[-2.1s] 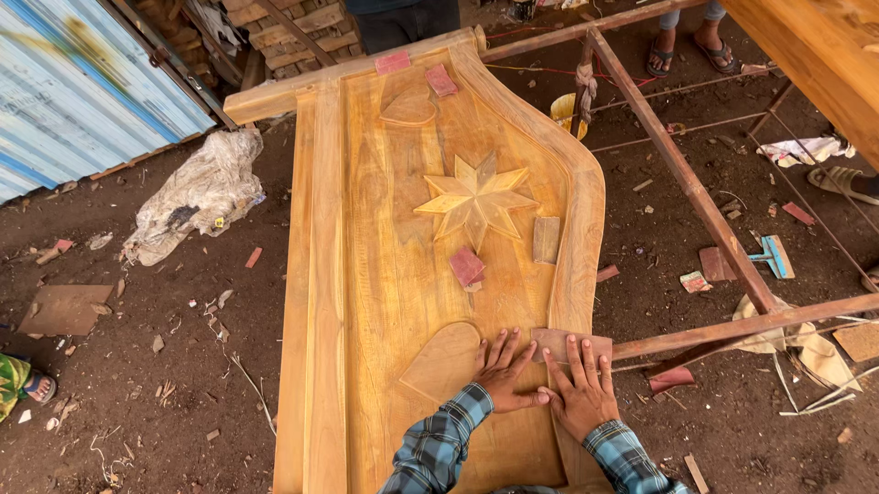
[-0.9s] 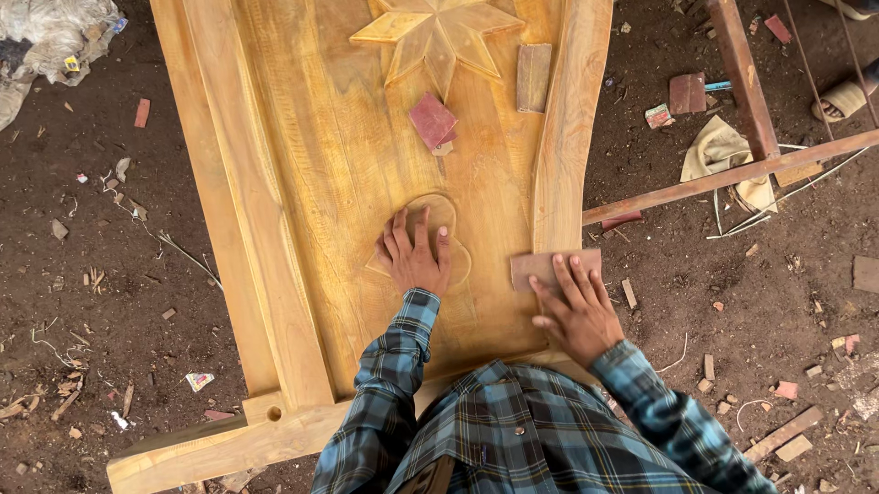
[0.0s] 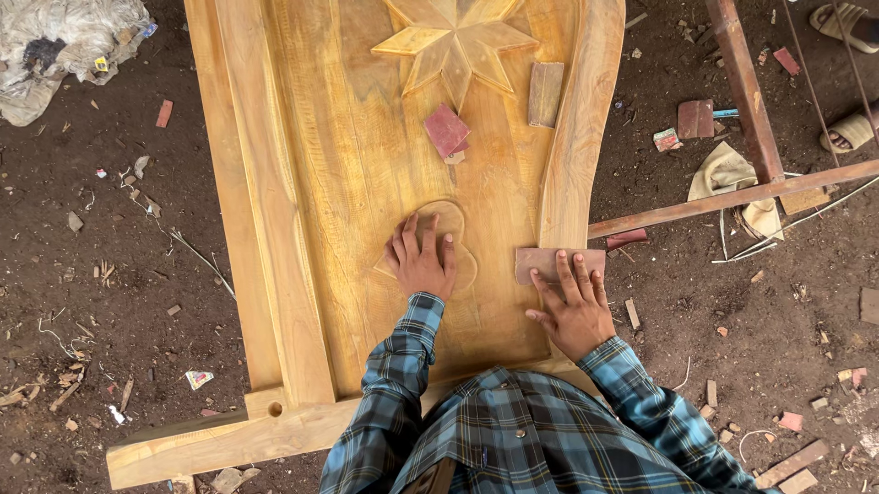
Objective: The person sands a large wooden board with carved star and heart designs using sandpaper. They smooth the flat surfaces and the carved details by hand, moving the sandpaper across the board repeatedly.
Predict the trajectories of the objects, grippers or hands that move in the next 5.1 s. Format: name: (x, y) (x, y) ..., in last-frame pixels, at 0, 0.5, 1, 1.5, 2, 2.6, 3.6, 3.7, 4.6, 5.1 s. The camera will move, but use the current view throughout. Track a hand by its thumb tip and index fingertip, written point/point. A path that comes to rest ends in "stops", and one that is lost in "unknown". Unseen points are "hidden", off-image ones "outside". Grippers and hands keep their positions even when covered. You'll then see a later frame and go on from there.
reddish-brown rectangular sandpaper: (559, 266) (552, 223) stops
left hand: (448, 239)/(434, 215) (446, 241)/(432, 217) (489, 251)/(466, 214) (523, 256)/(500, 211) (520, 273)/(506, 232) (472, 237)/(442, 198) (482, 261)/(467, 226) (481, 261)/(466, 226) (485, 241)/(460, 194) (483, 242)/(458, 194)
right hand: (529, 312)/(534, 270) (518, 269)/(527, 226) (522, 262)/(535, 215) (525, 258)/(543, 208) (518, 271)/(530, 223) (535, 252)/(556, 203) (525, 264)/(538, 222) (527, 268)/(539, 226) (484, 261)/(499, 205) (483, 251)/(498, 197)

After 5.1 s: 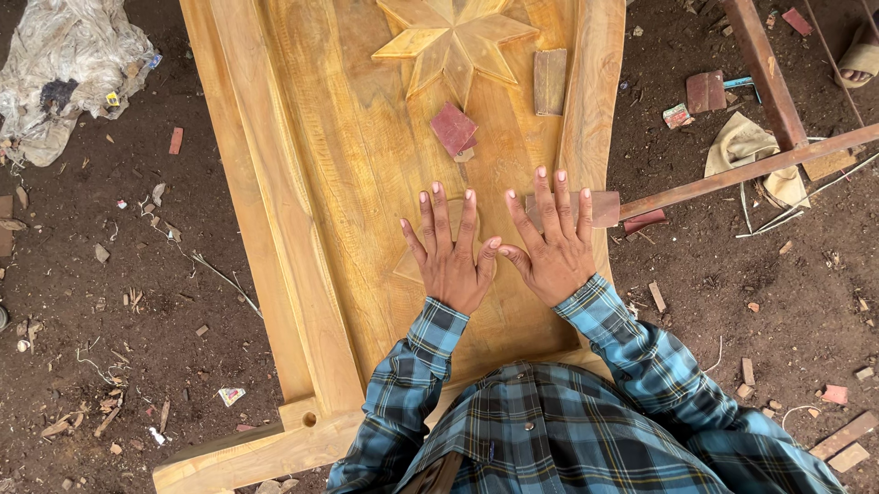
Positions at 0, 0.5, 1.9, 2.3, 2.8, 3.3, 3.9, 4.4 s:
reddish-brown rectangular sandpaper: (573, 210) (573, 218) (441, 226) (455, 307) (384, 254) (380, 301) (498, 341) (437, 347)
left hand: (498, 238)/(469, 193) (412, 336)/(392, 307) (370, 353)/(342, 323) (376, 360)/(326, 323) (362, 345)/(331, 316) stops
right hand: (498, 248)/(510, 192) (555, 251)/(562, 210) (435, 261)/(451, 219) (443, 339)/(443, 299) (375, 285)/(361, 250) (379, 325)/(358, 298) (506, 373)/(477, 342) (447, 379)/(420, 355)

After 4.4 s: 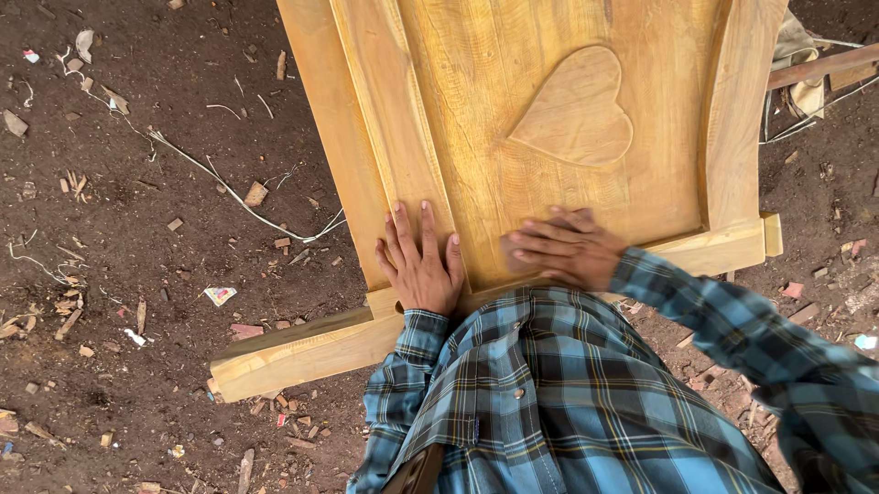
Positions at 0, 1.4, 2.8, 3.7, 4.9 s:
reddish-brown rectangular sandpaper: (547, 240) (651, 196) (672, 55) (617, 245) (699, 271)
right hand: (542, 278)/(515, 252) (623, 237)/(629, 198) (620, 63)/(667, 17) (582, 275)/(598, 230) (684, 287)/(668, 258)

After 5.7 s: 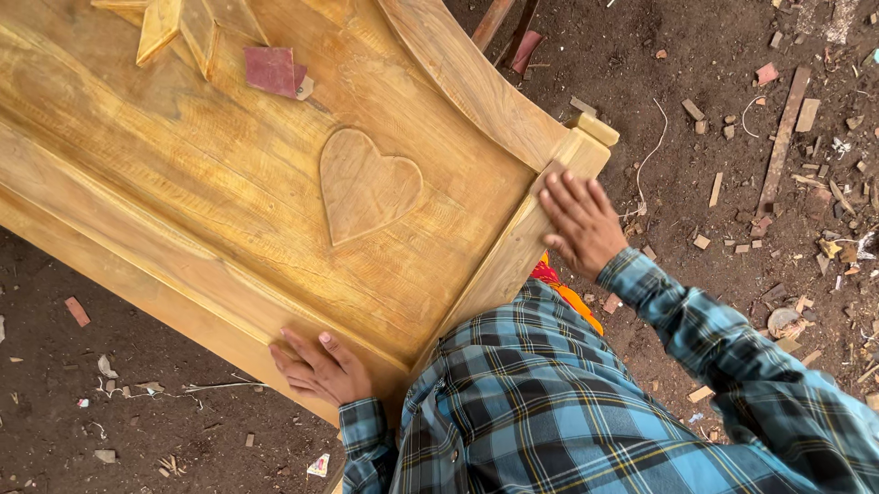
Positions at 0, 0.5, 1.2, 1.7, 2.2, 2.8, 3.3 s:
reddish-brown rectangular sandpaper: (563, 192) (563, 128) (548, 136) outside outside (489, 120) (556, 147)
left hand: (324, 334)/(283, 329) (319, 332)/(279, 327) (327, 315)/(288, 310) (332, 313)/(298, 313) (330, 321)/(291, 319) (322, 314)/(284, 309) (324, 314)/(285, 310)
right hand: (548, 232)/(547, 185) (534, 176)/(541, 125) (533, 196)/(529, 138) (375, 8)/outside outside (482, 175)/(468, 117) (519, 194)/(529, 137)

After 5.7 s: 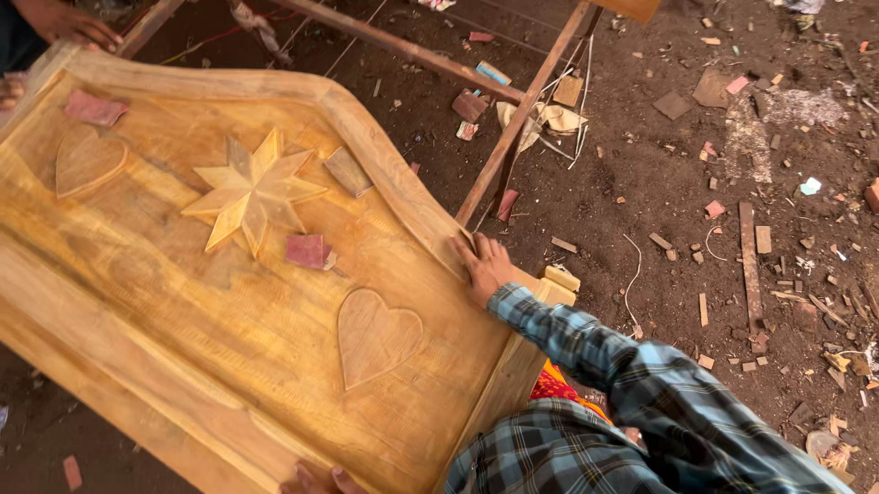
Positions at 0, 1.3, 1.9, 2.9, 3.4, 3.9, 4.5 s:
reddish-brown rectangular sandpaper: (471, 248) (409, 171) (477, 295) (475, 282) (421, 219) (401, 167) (460, 253)
right hand: (469, 267)/(456, 235) (410, 188)/(396, 153) (487, 316)/(470, 288) (467, 304)/(463, 273) (408, 233)/(401, 208) (388, 179)/(387, 155) (450, 276)/(444, 245)

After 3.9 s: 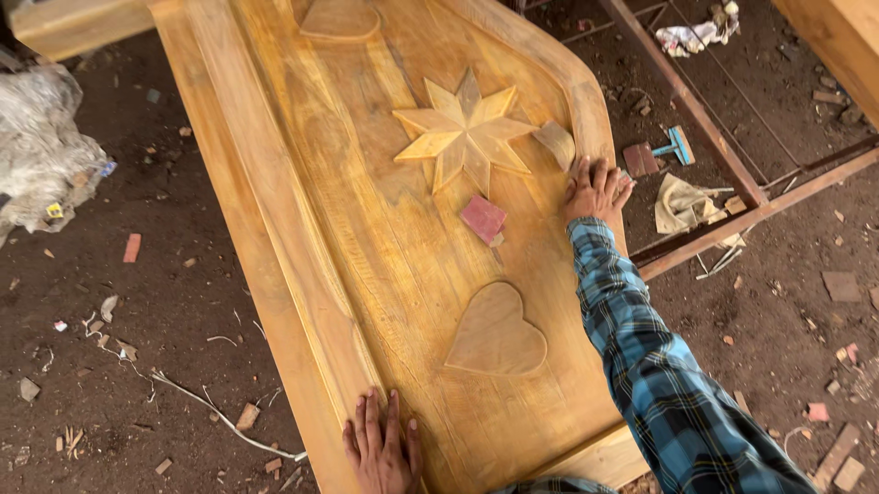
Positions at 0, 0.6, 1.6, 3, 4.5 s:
reddish-brown rectangular sandpaper: (593, 178) (616, 302) (583, 188) (549, 329) (513, 366)
right hand: (573, 183)/(587, 159) (590, 316)/(604, 284) (564, 200)/(575, 169) (555, 333)/(556, 300) (492, 406)/(482, 359)

